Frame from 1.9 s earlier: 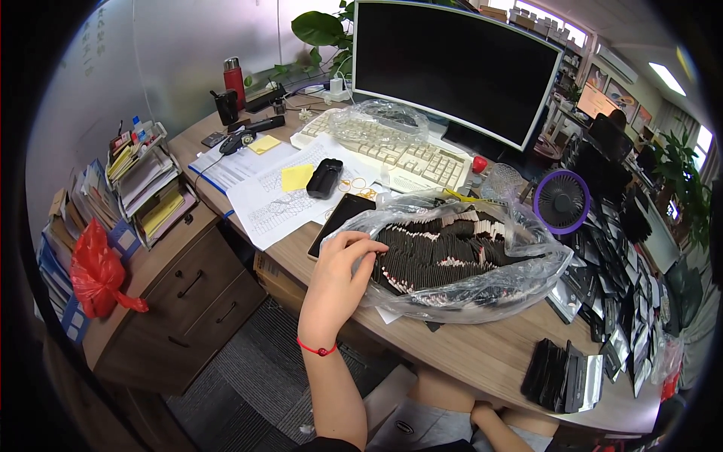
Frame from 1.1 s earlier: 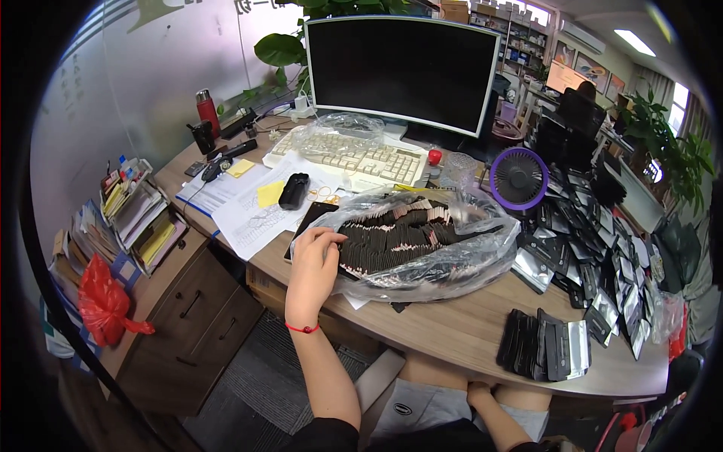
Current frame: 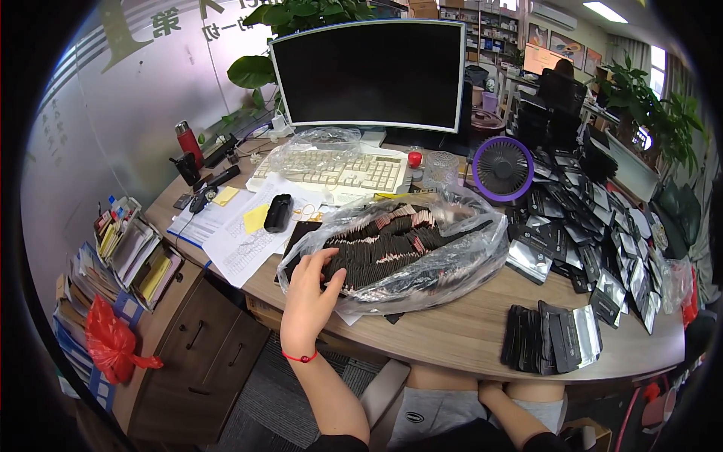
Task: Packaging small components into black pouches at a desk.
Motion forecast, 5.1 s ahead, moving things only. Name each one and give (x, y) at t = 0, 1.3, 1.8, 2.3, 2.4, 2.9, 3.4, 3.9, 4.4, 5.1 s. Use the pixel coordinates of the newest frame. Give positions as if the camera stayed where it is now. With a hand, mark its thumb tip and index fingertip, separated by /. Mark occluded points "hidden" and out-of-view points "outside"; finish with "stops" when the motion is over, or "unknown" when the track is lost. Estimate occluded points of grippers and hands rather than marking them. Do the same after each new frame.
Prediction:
stack of small black components: (331, 271) (334, 273) (316, 272) (382, 287) (471, 306) (541, 332) (523, 318) (509, 293) (535, 285) (544, 301)
left hand: (338, 276)/(331, 254) (343, 276)/(328, 245) (324, 269)/(308, 237) (392, 296)/(347, 226) (466, 318)/(437, 242) (536, 327)/(545, 298) (524, 305)/(525, 294) (510, 288)/(510, 269) (538, 291)/(532, 261) (560, 325)/(556, 293)
right hand: (476, 385)/(479, 376) (473, 373)/(473, 359) (474, 385)/(478, 373) (470, 390)/(473, 386) (465, 397)/(467, 392) (531, 371)/(552, 351) (537, 359)/(549, 337) (552, 356)/(559, 336) (552, 353)/(556, 339) (603, 340)/(612, 333)

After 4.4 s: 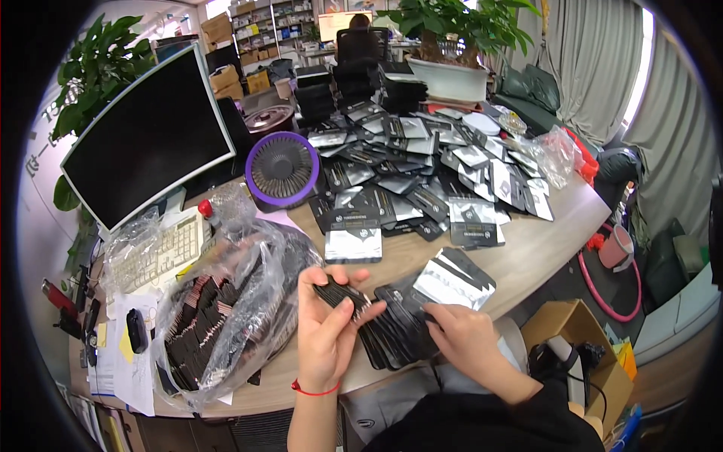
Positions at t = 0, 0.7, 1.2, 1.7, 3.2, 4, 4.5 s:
stack of small black components: (342, 297) (357, 314) (361, 312) (384, 326) hidden hidden hidden
black pouch with clear window: (451, 289) (453, 286) (434, 270) (423, 289) (424, 300) (335, 277) (334, 273)
left hand: (351, 300)/(326, 273) (398, 326)/(369, 296) (388, 303)/(383, 293) (402, 314)/(404, 299) (412, 320)/(406, 328) (351, 316)/(342, 317) (345, 306)/(324, 319)
right hand: (436, 325)/(430, 311) (481, 296)/(488, 285) (485, 290)/(502, 263) (429, 324)/(445, 332) (413, 369)/(430, 358) (353, 318)/(349, 308) (359, 280)/(365, 265)

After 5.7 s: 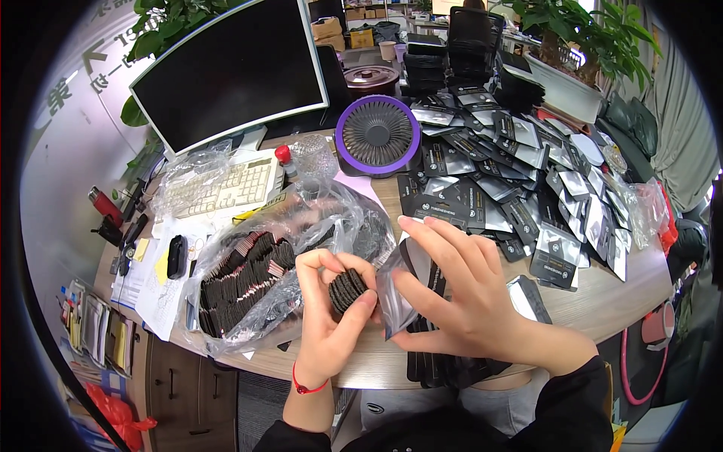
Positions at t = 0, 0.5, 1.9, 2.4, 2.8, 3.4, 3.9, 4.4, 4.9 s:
stack of small black components: (348, 293) (318, 302) (347, 306) (346, 302) (325, 313) (339, 300) (349, 310) (359, 320) (332, 321)
black pouch with clear window: (404, 288) (397, 296) (394, 288) (393, 287) (393, 292) (378, 310) (393, 298) (420, 306) (408, 317)
left hand: (371, 296)/(337, 266) (342, 287)/(322, 286) (373, 305)/(370, 283) (368, 301)/(358, 288) (368, 307)/(355, 278) (377, 295)/(369, 285) (373, 295)/(370, 284) (399, 306)/(370, 312) (378, 310)/(347, 311)
right hand: (399, 331)/(402, 275) (395, 338)/(386, 273) (388, 336)/(377, 276) (387, 337)/(369, 284) (385, 341)/(378, 268) (381, 357)/(363, 300) (383, 348)/(382, 260) (412, 297)/(401, 240) (438, 292)/(428, 291)

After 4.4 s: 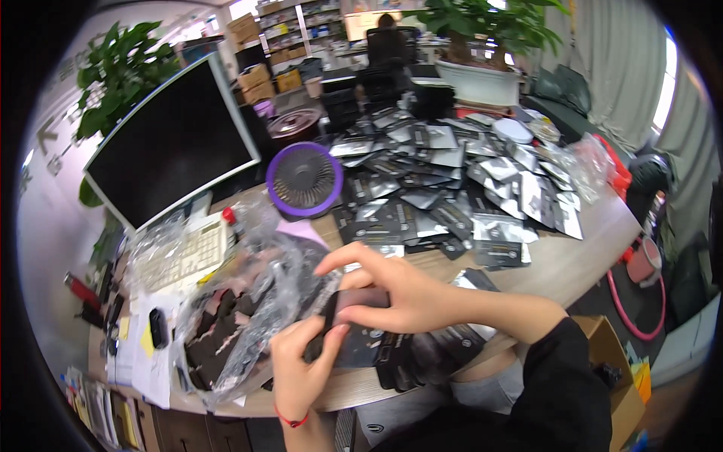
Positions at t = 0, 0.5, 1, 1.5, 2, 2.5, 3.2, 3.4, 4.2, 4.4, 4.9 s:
stack of small black components: (313, 347) (291, 353) (311, 349) (332, 345) (327, 353) (334, 351) (339, 351) (360, 357) (351, 349) (353, 349) hidden
black pouch with clear window: (359, 322) (353, 334) (494, 176) hidden hidden hidden hidden hidden hidden hidden hidden
black pouch with clear window: (469, 314) (469, 314) (469, 314) (461, 321) (450, 331) (443, 337) (440, 338) (429, 326) (327, 317) (335, 314) (324, 301)
left hand: (343, 326)/(321, 338) (329, 335)/(303, 342) (347, 324)/(354, 326) (347, 332)/(350, 335) (345, 340)/(345, 339) (357, 344)/(351, 338) (365, 348)/(355, 340) (385, 354)/(375, 346) (367, 349)/(357, 338) (368, 349)/(357, 341) (338, 326)/(329, 331)
right hand: (346, 315)/(322, 270) (366, 306)/(356, 307) (493, 180)/(501, 167) (466, 354)/(470, 317) (477, 359)/(460, 340) (483, 363)/(465, 346) (483, 342)/(461, 323) (452, 308)/(444, 286) (363, 350)/(321, 283) (364, 351)/(322, 285) (328, 337)/(306, 282)

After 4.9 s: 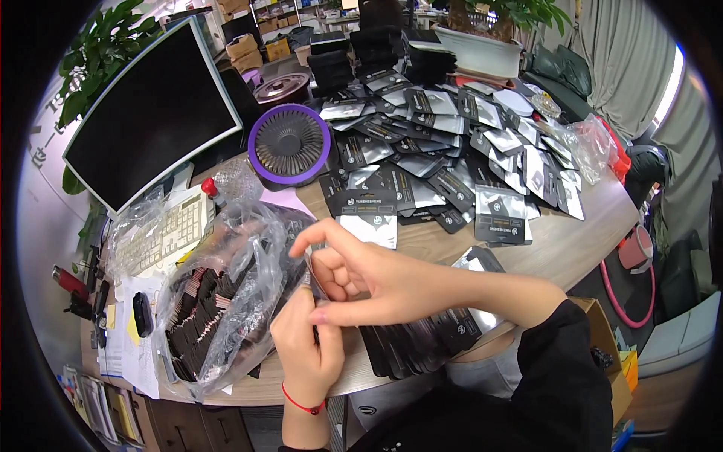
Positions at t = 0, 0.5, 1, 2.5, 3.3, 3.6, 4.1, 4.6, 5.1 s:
stack of small black components: hidden hidden hidden (278, 318) (283, 334) (285, 334) (265, 334) (278, 337) (281, 339)
black pouch with clear window: (316, 285) (304, 276) (308, 303) (332, 310) (327, 306) (328, 305) (333, 297) (326, 309) (331, 305)
left hand: (332, 309)/(321, 314) (342, 311)/(338, 313) (312, 329)/(311, 313) (311, 317)/(271, 282) (311, 331)/(271, 313) (316, 330)/(278, 314) (287, 317)/(278, 324) (315, 311)/(297, 311) (317, 313)/(298, 308)
right hand: (321, 323)/(295, 259) (363, 314)/(301, 240) (346, 293)/(316, 219) (353, 347)/(350, 311) (352, 349)/(315, 295) (356, 343)/(307, 298) (355, 338)/(312, 300) (344, 348)/(302, 306) (342, 351)/(297, 298)

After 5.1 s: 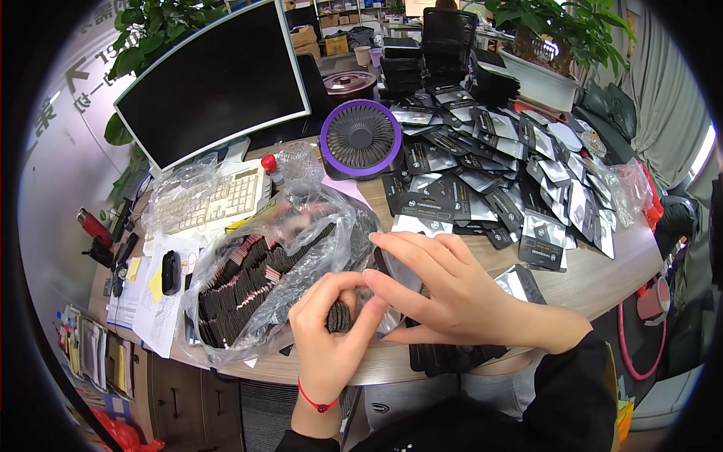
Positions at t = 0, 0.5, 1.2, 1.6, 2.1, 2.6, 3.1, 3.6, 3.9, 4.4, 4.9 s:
stack of small black components: (338, 318) (358, 323) (336, 329) (422, 333) (426, 329) (412, 329) (396, 329) (378, 329) (384, 333) (387, 335) hidden
black pouch with clear window: (393, 292) (401, 289) (407, 326) (543, 116) (547, 152) stops
black pouch with clear window: (515, 287) (515, 287) (515, 287) (515, 287) (522, 317) (504, 318) (459, 303) (389, 295) (405, 292) (399, 289) (394, 284)
left hand: (379, 297)/(361, 290) (400, 310)/(384, 298) (379, 310)/(358, 321) (455, 337)/(445, 315) (448, 326)/(448, 308) (434, 320)/(430, 317) (442, 328)/(427, 326) (414, 331)/(397, 327) (418, 337)/(399, 330) (409, 310)/(395, 311) (409, 310)/(400, 309)
right hand: (394, 337)/(371, 278) (396, 320)/(380, 258) (424, 298)/(409, 302) (578, 142)/(572, 134) (529, 332)/(519, 302) (517, 338)/(510, 322) (460, 280)/(449, 255) (403, 328)/(360, 253) (414, 334)/(367, 253) (399, 325)/(363, 246) (426, 307)/(375, 269)

